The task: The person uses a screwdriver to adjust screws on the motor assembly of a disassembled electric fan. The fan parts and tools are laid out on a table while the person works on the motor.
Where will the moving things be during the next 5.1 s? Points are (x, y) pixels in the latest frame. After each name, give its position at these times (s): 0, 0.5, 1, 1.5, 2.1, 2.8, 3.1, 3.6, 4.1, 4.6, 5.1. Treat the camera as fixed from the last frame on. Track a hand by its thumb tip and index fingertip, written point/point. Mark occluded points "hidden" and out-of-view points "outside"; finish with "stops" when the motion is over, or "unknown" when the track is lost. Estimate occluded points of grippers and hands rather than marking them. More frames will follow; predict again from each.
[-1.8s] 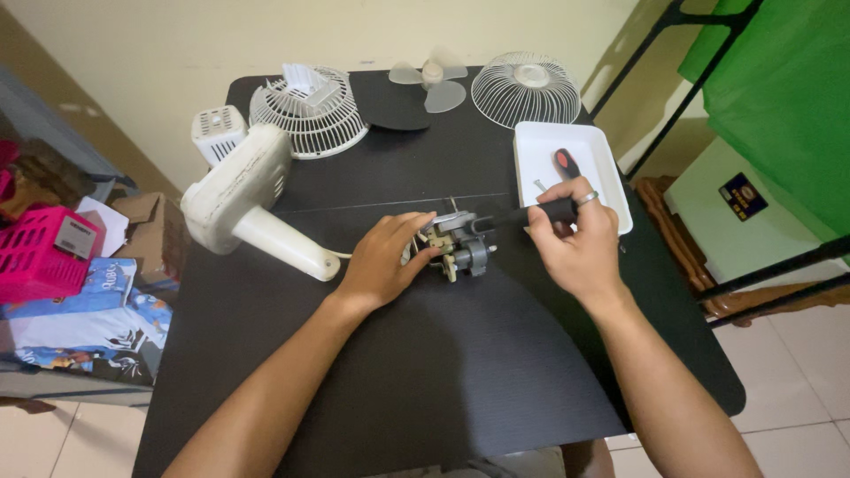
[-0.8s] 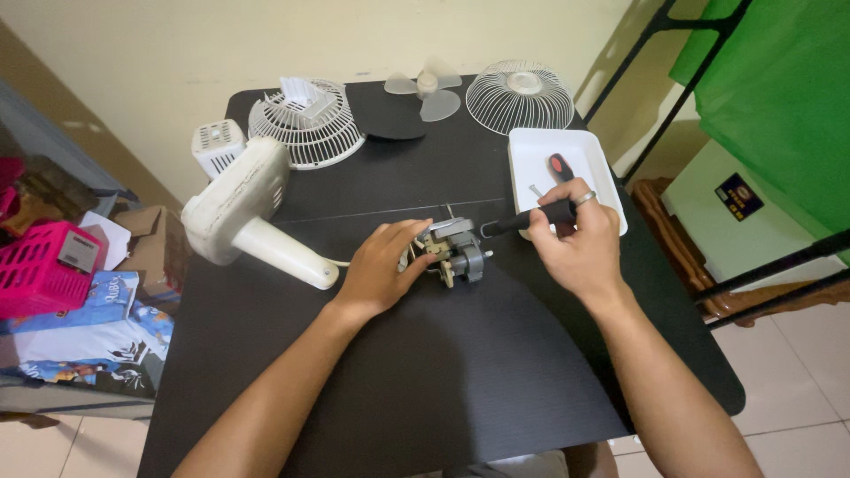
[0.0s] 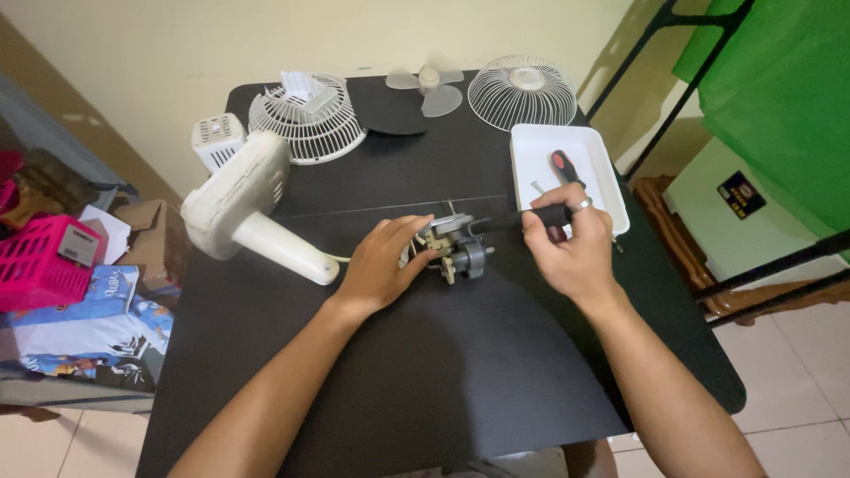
black-handled brush tool: (521, 219) (510, 219) (509, 221) (505, 223) (515, 218) (503, 222) (486, 237) (474, 238) (475, 240) (468, 243) (489, 236)
right hand: (527, 213)/(540, 210) (516, 216)/(532, 211) (516, 217)/(528, 212) (509, 219)/(522, 214) (523, 215)/(536, 210) (510, 219)/(523, 210) (491, 234)/(503, 223) (484, 239)/(496, 227) (485, 241)/(496, 229) (477, 242)/(488, 229) (498, 233)/(512, 224)

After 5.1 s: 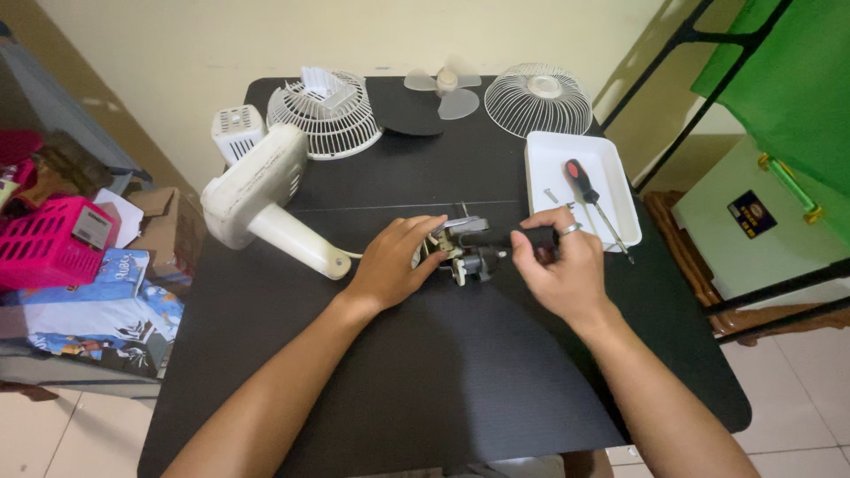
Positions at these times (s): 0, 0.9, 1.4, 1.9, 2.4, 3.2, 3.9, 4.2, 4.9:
black-handled brush tool: (507, 239) (495, 226) (526, 214) (524, 216) (535, 212) (537, 214) (537, 224) (526, 227) (508, 218)
right hand: (516, 237)/(531, 229) (499, 238)/(498, 215) (518, 220)/(531, 202) (513, 222)/(527, 209) (523, 214)/(535, 203) (522, 220)/(533, 213) (521, 226)/(532, 218) (512, 234)/(522, 219) (503, 226)/(518, 203)

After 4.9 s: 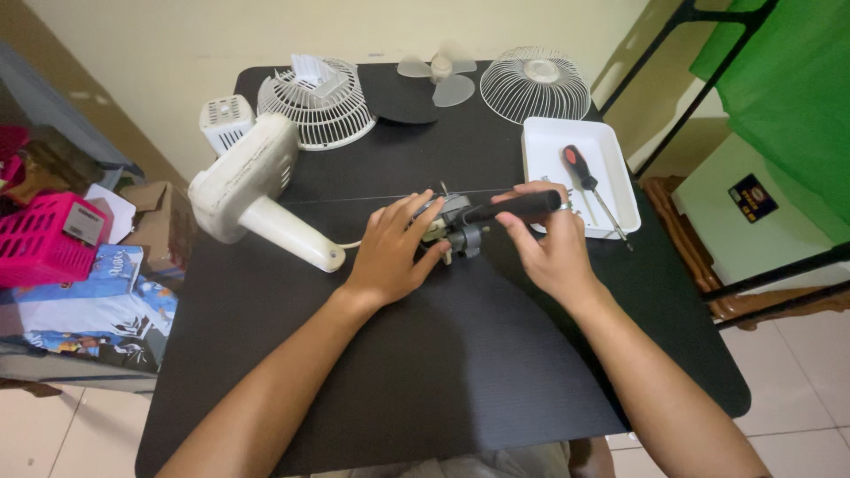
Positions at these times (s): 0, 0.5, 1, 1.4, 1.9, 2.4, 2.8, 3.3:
black-handled brush tool: (507, 207) (502, 209) (502, 209) (511, 205) (507, 207) (515, 203) (521, 201) (537, 197)
right hand: (502, 215)/(518, 191) (496, 218)/(511, 196) (495, 218)/(512, 197) (503, 212)/(519, 193) (498, 217)/(512, 197) (507, 210)/(524, 192) (507, 208)/(520, 191) (523, 199)/(533, 189)

